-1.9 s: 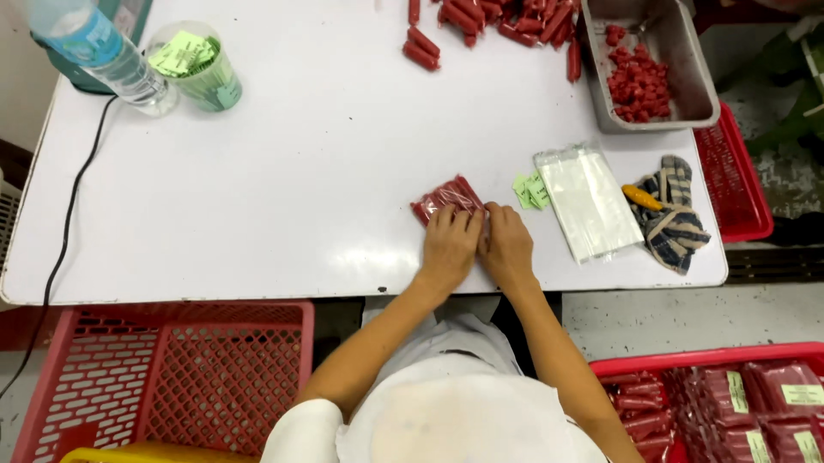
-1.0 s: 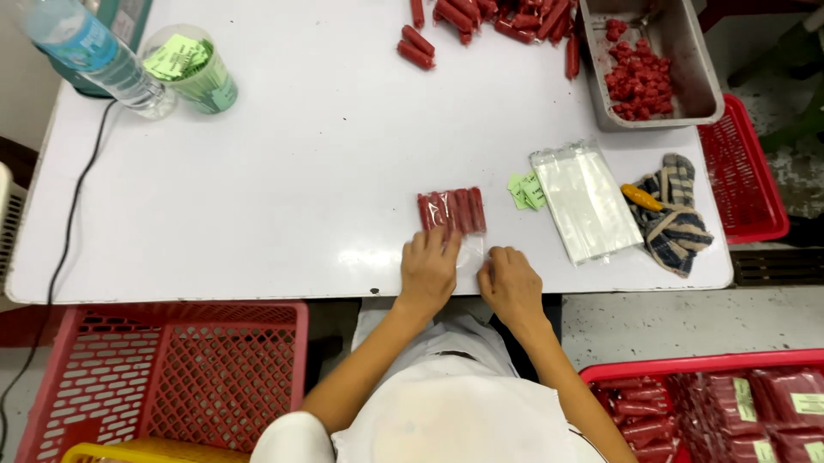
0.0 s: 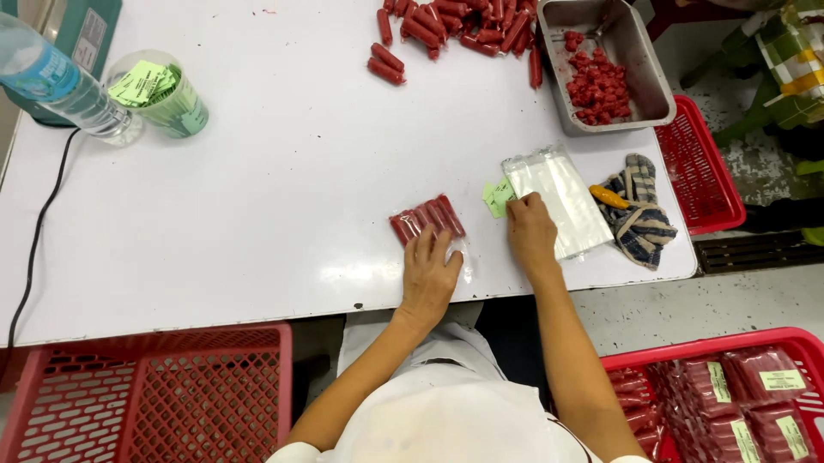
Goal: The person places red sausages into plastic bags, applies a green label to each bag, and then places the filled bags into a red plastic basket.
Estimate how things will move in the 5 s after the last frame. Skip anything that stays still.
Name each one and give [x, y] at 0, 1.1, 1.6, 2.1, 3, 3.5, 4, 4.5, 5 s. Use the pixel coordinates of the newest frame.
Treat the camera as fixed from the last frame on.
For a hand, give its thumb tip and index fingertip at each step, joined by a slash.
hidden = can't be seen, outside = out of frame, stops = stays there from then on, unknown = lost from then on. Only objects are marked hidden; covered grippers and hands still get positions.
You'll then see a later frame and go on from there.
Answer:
clear plastic bag of red sausages: [427, 224] [424, 225] [424, 225] [437, 227] [437, 245] [446, 247] [445, 281] [411, 225] [417, 253]
green paper label: [511, 202] [507, 205] [497, 246] [490, 286] [445, 250] [448, 248] [442, 275] hidden hidden
left hand: [449, 250]/[454, 255] [484, 231]/[471, 205] [488, 257]/[481, 225] [473, 287]/[465, 266] [418, 267]/[420, 244] [438, 244]/[433, 239] [475, 233]/[464, 241] [405, 225]/[396, 226] [414, 256]/[411, 264]
right hand: [509, 208]/[509, 207] [511, 216]/[511, 212] [507, 254]/[507, 249] [498, 283]/[495, 284] [452, 253]/[447, 255] [481, 316]/[473, 275] [502, 285]/[492, 294] [426, 216]/[418, 209] [443, 269]/[444, 250]

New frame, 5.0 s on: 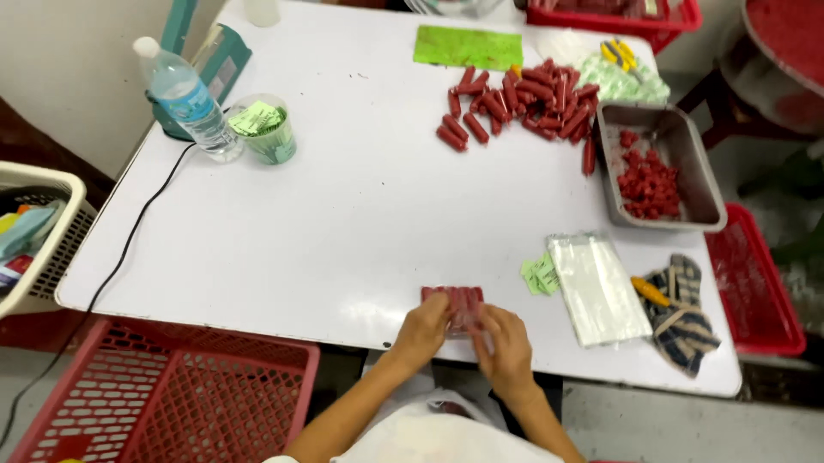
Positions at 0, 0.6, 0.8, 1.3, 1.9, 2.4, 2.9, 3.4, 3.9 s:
clear plastic bag of red sausages: [453, 309] [436, 272] [448, 278] [428, 274] stops
left hand: [449, 310]/[445, 317] [444, 280]/[441, 266] [428, 285]/[438, 270] [405, 275]/[390, 244] [588, 346]/[598, 328] [603, 335]/[618, 333] [603, 335]/[617, 323] [610, 346]/[602, 336] [616, 342]/[610, 342]
right hand: [475, 329]/[480, 311] [442, 297]/[441, 292] [445, 287]/[447, 270] [472, 297]/[480, 274] [649, 395]/[653, 380] [652, 384]/[650, 369] [653, 385]/[649, 371] [647, 366]/[643, 351] [642, 368]/[642, 352]

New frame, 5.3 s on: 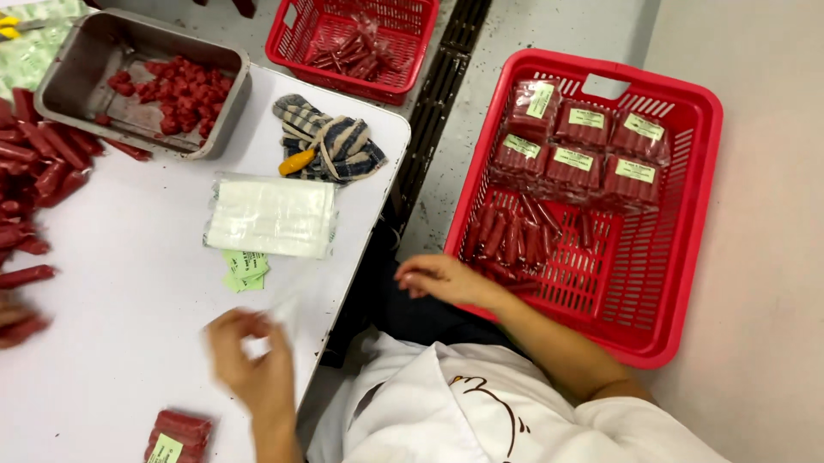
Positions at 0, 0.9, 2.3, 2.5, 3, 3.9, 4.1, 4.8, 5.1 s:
clear plastic bag: [270, 322] [219, 334] [218, 334] [210, 331] [200, 359] [204, 383] [213, 376] [237, 376] [242, 367]
handful of red sausages: hidden [511, 246] [527, 245] [491, 256] [459, 279] [227, 375] [239, 363] [236, 375] [235, 372]
left hand: [267, 328]/[265, 331] [261, 331]/[260, 329] [263, 331]/[260, 331] [268, 327]/[262, 331] [253, 378]/[243, 360] [260, 351]/[259, 347] [268, 352]/[266, 352] [229, 379]/[218, 367] [225, 382]/[215, 370]
right hand: [408, 279]/[398, 279] [518, 262]/[501, 247] [517, 216]/[519, 218] [479, 257]/[483, 256] [464, 262]/[461, 253] [266, 373]/[253, 349] [274, 342]/[264, 335] [259, 388]/[230, 368] [248, 361]/[249, 366]

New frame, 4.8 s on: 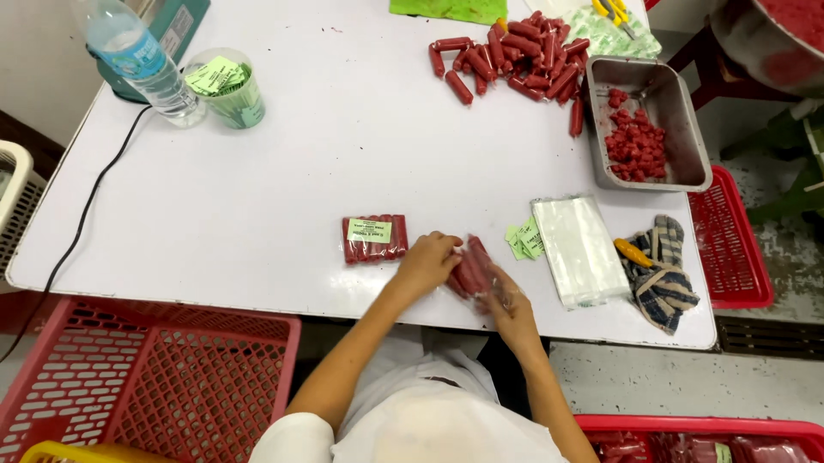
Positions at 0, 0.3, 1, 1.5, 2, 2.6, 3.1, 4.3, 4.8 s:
red sausage: hidden hidden hidden [647, 452] [626, 443] [491, 274] [470, 264] hidden hidden
left hand: [459, 259]/[460, 246] [452, 256]/[455, 243] [459, 256]/[453, 250] [469, 258]/[462, 252] [476, 256]/[472, 248] [463, 266]/[460, 238] [455, 260]/[458, 236] [455, 304]/[456, 285] [460, 307]/[463, 295]
right hand: [481, 293]/[486, 263] [494, 275]/[486, 276] [491, 290]/[462, 266] [657, 452]/[655, 438] [613, 432]/[625, 439] [486, 283]/[491, 271] [477, 276]/[477, 269] [471, 301]/[492, 267] [499, 297]/[509, 257]

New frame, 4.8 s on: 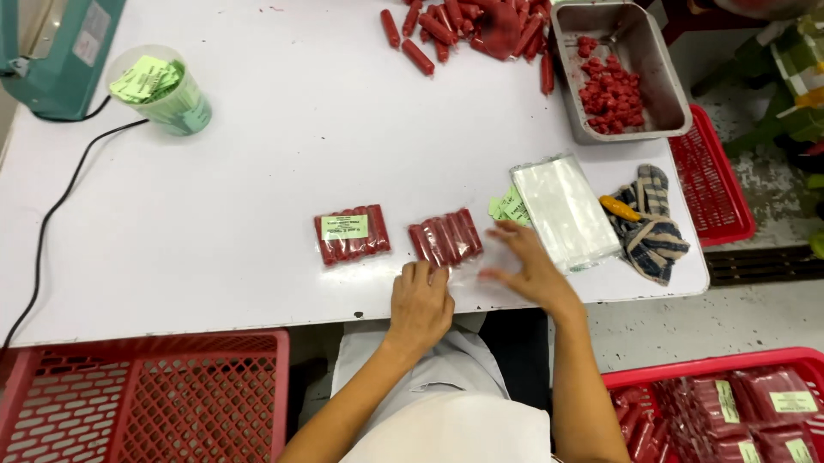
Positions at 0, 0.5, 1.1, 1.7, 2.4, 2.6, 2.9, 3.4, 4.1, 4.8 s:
clear plastic bag: [447, 242] [450, 240] [450, 240] [449, 238] [461, 261] [464, 261] [479, 267] [471, 273] [426, 282] [417, 264]
handful of red sausages: [445, 238] [450, 237] [450, 237] [448, 233] [459, 259] [462, 260] [475, 263] [467, 279] [423, 279] [417, 264]
green paper label: hidden [522, 223] [533, 233] [473, 298] [469, 268] [468, 261] [468, 264] [467, 270] hidden hidden
left hand: [441, 292]/[442, 279] [521, 259]/[521, 248] [521, 232]/[515, 203] [461, 291]/[461, 288] [444, 287]/[445, 261] [452, 288]/[455, 272] [484, 265]/[481, 251] [468, 219]/[467, 219] [430, 293]/[422, 293] [400, 277]/[387, 251]
right hand: [479, 276]/[484, 232] [527, 226]/[526, 225] [542, 250]/[547, 241] [481, 302]/[480, 303] [478, 275]/[478, 278] [482, 270]/[481, 272] [510, 320]/[491, 304] [495, 271]/[528, 232] [454, 300]/[464, 283] [434, 274]/[433, 240]

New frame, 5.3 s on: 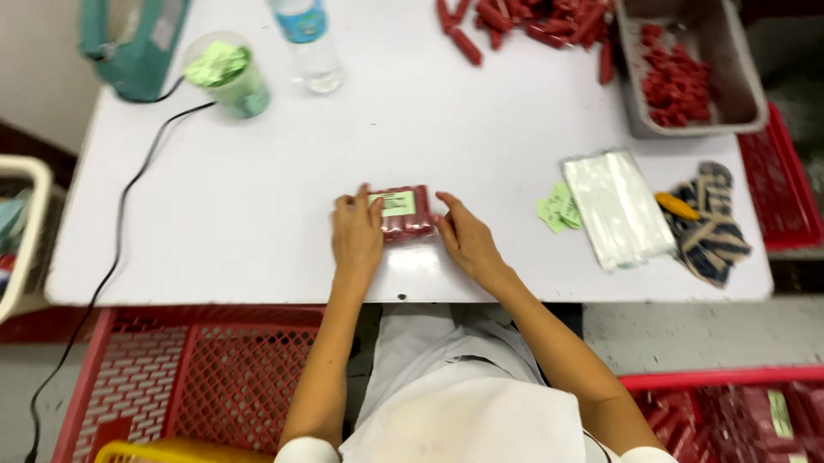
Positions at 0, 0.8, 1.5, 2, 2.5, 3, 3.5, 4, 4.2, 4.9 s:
clear plastic bag: [400, 210] [433, 218] [398, 209] [351, 184] [351, 184] [351, 184] [351, 184] [351, 184] [351, 184] hidden
handful of red sausages: [402, 211] [433, 219] [401, 209] [353, 186] [353, 186] [353, 186] [353, 186] [353, 186] [353, 186] hidden
green paper label: [393, 203] [428, 210] [391, 203] [347, 176] [347, 176] [347, 176] [347, 176] [347, 176] [347, 176] hidden
clear plastic bag: hidden hidden hidden [633, 212] [639, 215] [601, 236] [531, 250] [527, 218] [530, 219] [542, 219]
small bunch of red sausages: hidden hidden hidden hidden hidden hidden hidden hidden [700, 420] outside
left hand: [379, 200]/[365, 189] [630, 248]/[635, 247] [441, 234]/[418, 201] [529, 238]/[528, 233] [639, 288]/[647, 283] [585, 222]/[566, 223] [552, 282]/[553, 278] [549, 248]/[557, 247] [548, 250]/[556, 249] [557, 251]/[564, 249]
right hand: [436, 218]/[437, 194] [667, 367]/[666, 356] [656, 260]/[656, 240] [646, 256]/[649, 254] [679, 319]/[688, 309] [636, 306]/[627, 306] [563, 316]/[563, 297] [657, 391]/[659, 379] [688, 415]/[703, 407] outside

